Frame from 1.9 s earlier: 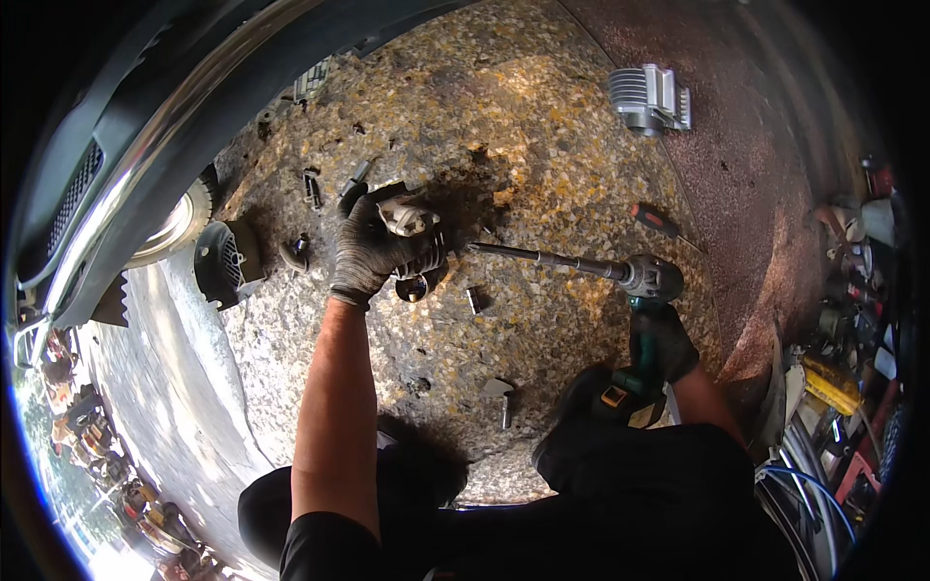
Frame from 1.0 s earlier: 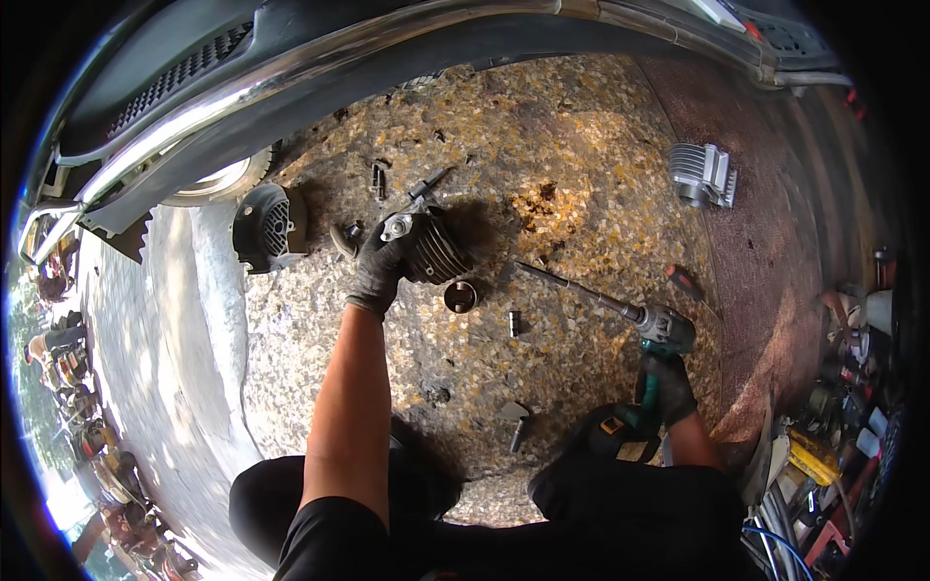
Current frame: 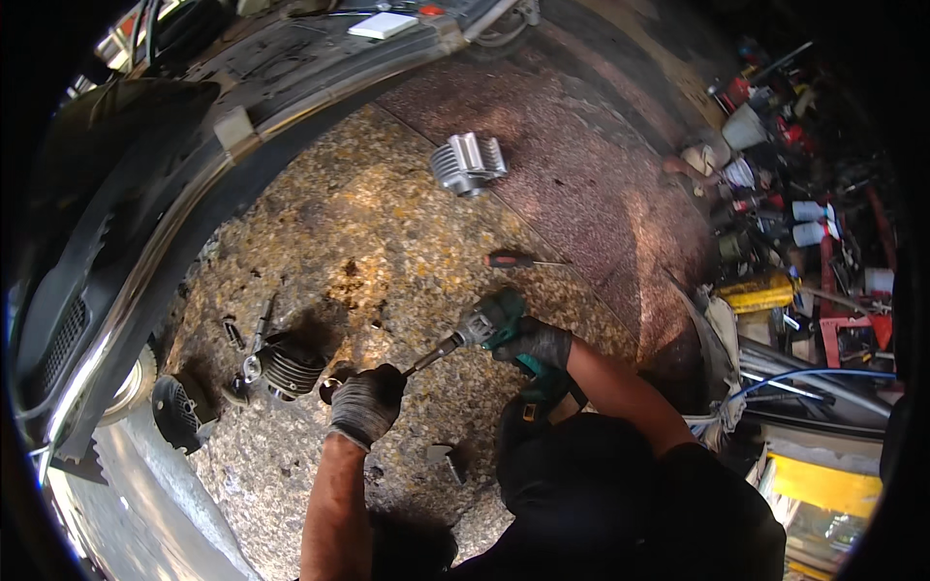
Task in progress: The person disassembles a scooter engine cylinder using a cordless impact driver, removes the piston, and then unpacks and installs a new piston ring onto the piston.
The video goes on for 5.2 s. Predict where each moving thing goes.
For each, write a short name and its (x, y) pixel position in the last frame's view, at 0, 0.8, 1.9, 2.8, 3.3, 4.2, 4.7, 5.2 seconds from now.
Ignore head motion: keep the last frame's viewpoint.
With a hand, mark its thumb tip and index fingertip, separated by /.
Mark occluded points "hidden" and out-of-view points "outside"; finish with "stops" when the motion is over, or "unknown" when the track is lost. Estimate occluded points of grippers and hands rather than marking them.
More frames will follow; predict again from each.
teal cordless impact driver: (501, 325) (510, 324) (526, 319) stops
red and black screwdriver: (511, 260) (511, 260) (511, 260) (511, 260) (515, 257) (156, 403) (234, 387) (431, 272)
slim dark socket: (417, 366) (433, 381) (438, 346) stops
left hand: (400, 385)/(391, 388) (424, 397)/(410, 402) (218, 375)/(214, 367) (248, 367)/(238, 357) (239, 373)/(235, 361) (269, 357)/(257, 351) (267, 365)/(258, 358) (245, 370)/(237, 361)
right hand: (498, 357)/(484, 337) (517, 348)/(516, 330) (477, 416)/(468, 396) (467, 410)/(457, 396) (535, 262)/(539, 259) (237, 382)/(234, 366) (289, 371)/(296, 362) (462, 297)/(467, 296)

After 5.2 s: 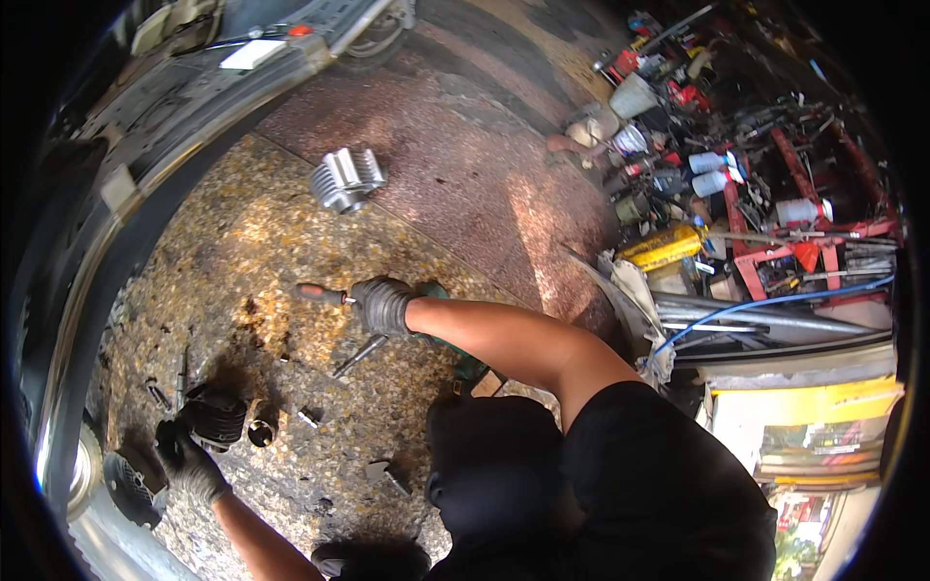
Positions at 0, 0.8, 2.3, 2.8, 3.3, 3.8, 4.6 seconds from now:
teal cordless impact driver: (448, 331) (430, 313) (404, 335) (404, 335) (404, 335) (404, 335) (431, 303)
red and black screwdriver: (323, 295) (389, 264) stops
large steel deep socket: (398, 482) (398, 482) (298, 440) (104, 451) (165, 439) (158, 394) (419, 422)
slim dark socket: (346, 366) (346, 366) (346, 366) (346, 366) (346, 366) (346, 366) (368, 345)
left hand: (176, 430)/(166, 422) (173, 425)/(169, 422) (186, 415)/(181, 411) (191, 403)/(185, 403) (196, 401)/(184, 399) (191, 407)/(185, 402) (213, 384)/(180, 408)
right hand: (359, 313)/(364, 311) (437, 340)/(443, 315) (314, 442)/(308, 426) (138, 453)/(139, 429) (179, 448)/(176, 420) (183, 423)/(196, 395) (438, 317)/(436, 309)

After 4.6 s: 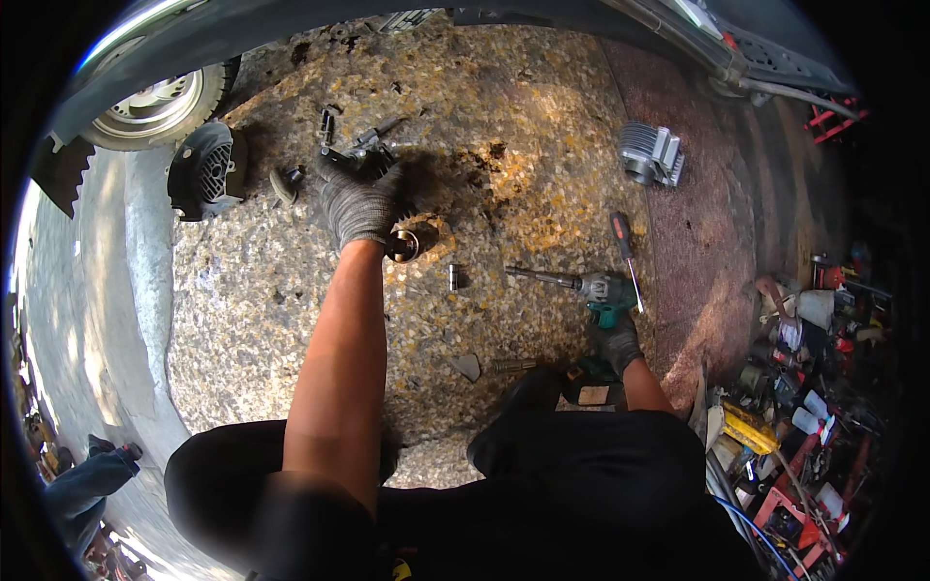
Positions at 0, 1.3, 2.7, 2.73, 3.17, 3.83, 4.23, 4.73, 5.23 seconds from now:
teal cordless impact driver: (609, 296) (570, 293) (502, 104) (496, 99) (440, 69) (391, 62) (393, 96) (411, 119) (403, 146)
dirty finned engine cylinder: (381, 180) (375, 191) (375, 191) (375, 191) (375, 191) (362, 195) (364, 189) (399, 178) (407, 179)
dark screwdriver bit: (333, 155) (333, 155) hidden hidden (329, 158) (293, 173) hidden hidden hidden
slim dark socket: (522, 272) (513, 234) (424, 322) stops
left hand: (411, 166)/(344, 153) (529, 243)/(523, 239) (373, 131)/(393, 118) (372, 130)/(391, 118) (364, 128)/(381, 114) (373, 155)/(373, 152) (391, 155)/(373, 140) (413, 167)/(364, 154) (423, 167)/(369, 151)
right hand: (595, 309)/(597, 302) (554, 333)/(555, 315) (495, 183)/(499, 116) (487, 178)/(491, 111) (437, 153)/(445, 96) (392, 139)/(394, 82) (400, 166)/(408, 118) (435, 200)/(394, 143) (410, 166)/(404, 172)

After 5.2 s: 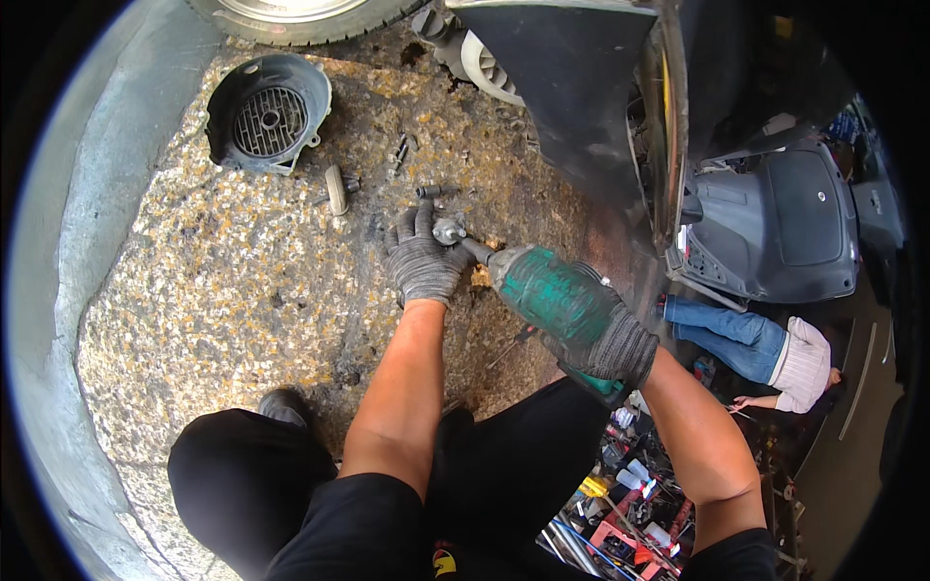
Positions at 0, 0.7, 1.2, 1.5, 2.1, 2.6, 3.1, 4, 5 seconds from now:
teal cordless impact driver: (552, 296) (581, 285) (544, 373) (503, 376) (518, 371) (515, 369) (519, 374) (498, 368) (501, 366)
dark screwdriver bit: hidden hidden (477, 346) (458, 355) (464, 339) (458, 336) (463, 337) hidden hidden
left hand: (463, 245)/(426, 204) (450, 227)/(450, 214) (476, 351)/(477, 349) (462, 359)/(458, 358) (511, 340)/(508, 335) (692, 155)/(703, 140) (440, 218)/(438, 206) (466, 359)/(470, 343) (492, 359)/(462, 351)
right hand: (552, 313)/(527, 298) (566, 349)/(564, 305) (536, 391)/(530, 366) (495, 384)/(500, 373) (476, 354)/(477, 350) (470, 352)/(472, 343) (493, 355)/(498, 344) (487, 378)/(489, 368) (488, 396)/(486, 378)

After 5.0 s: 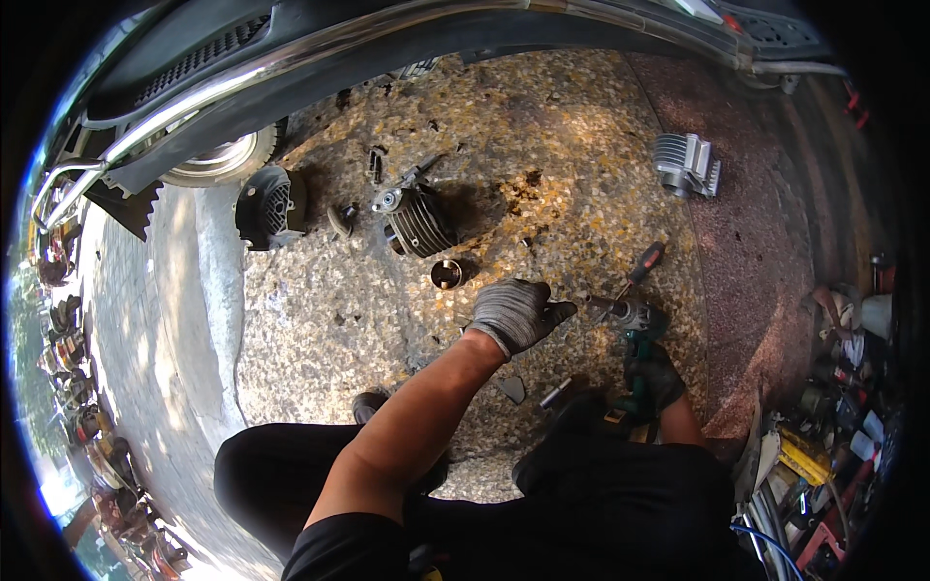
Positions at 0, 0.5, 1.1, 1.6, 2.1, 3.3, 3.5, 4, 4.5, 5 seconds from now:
teal cordless impact driver: (639, 321) (658, 297) (609, 230) (571, 199) (501, 189) (509, 199) (501, 201) (476, 207) (458, 197) (542, 222)
dirty finned engine cylinder: (418, 221) (416, 219) (475, 212) stops
left hand: (571, 312)/(535, 313) (430, 206)/(363, 196) (490, 212)/(468, 179) (487, 218)/(468, 179) (488, 223)/(468, 178) (484, 220)/(463, 178) (485, 220)/(465, 178) (489, 219)/(469, 176) (485, 221)/(460, 175) (486, 224)/(461, 178)
right hand: (630, 365)/(627, 342) (646, 341)/(640, 307) (601, 261)/(605, 234) (579, 243)/(584, 213) (575, 251)/(552, 200) (580, 256)/(574, 222) (586, 259)/(576, 226) (561, 246)/(548, 198) (554, 257)/(542, 200) (578, 279)/(565, 238)

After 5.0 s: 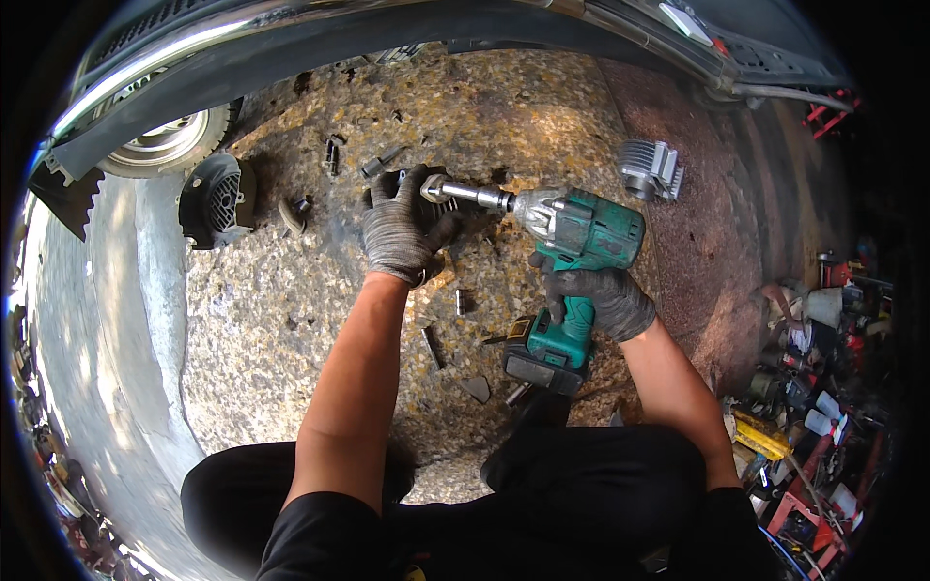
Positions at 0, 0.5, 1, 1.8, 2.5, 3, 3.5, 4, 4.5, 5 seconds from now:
teal cordless impact driver: (584, 232) (678, 305) (601, 372) stops
dirty finned engine cylinder: (434, 206) (402, 207) (373, 219) (399, 238) (399, 233) (405, 230) (409, 231) (407, 227) (412, 228) (416, 233)
red and black screwdriver: hidden (603, 271) (613, 274) (605, 249) (428, 191) (348, 153) (406, 244) (401, 196) (370, 153) (428, 179)
left hand: (453, 221)/(430, 172) (427, 214)/(389, 175) (380, 210)/(340, 189) (414, 259)/(378, 233) (415, 258)/(371, 225) (417, 257)/(378, 225) (424, 257)/(384, 222) (422, 255)/(383, 221) (409, 252)/(389, 222) (433, 260)/(393, 224)
right hand: (561, 281)/(543, 238) (654, 325)/(637, 318) (610, 293)/(617, 290) (605, 242)/(614, 265) (473, 207)/(475, 191) (405, 183)/(402, 163) (450, 236)/(454, 230) (449, 220)/(445, 208) (425, 179)/(421, 154) (469, 202)/(476, 196)

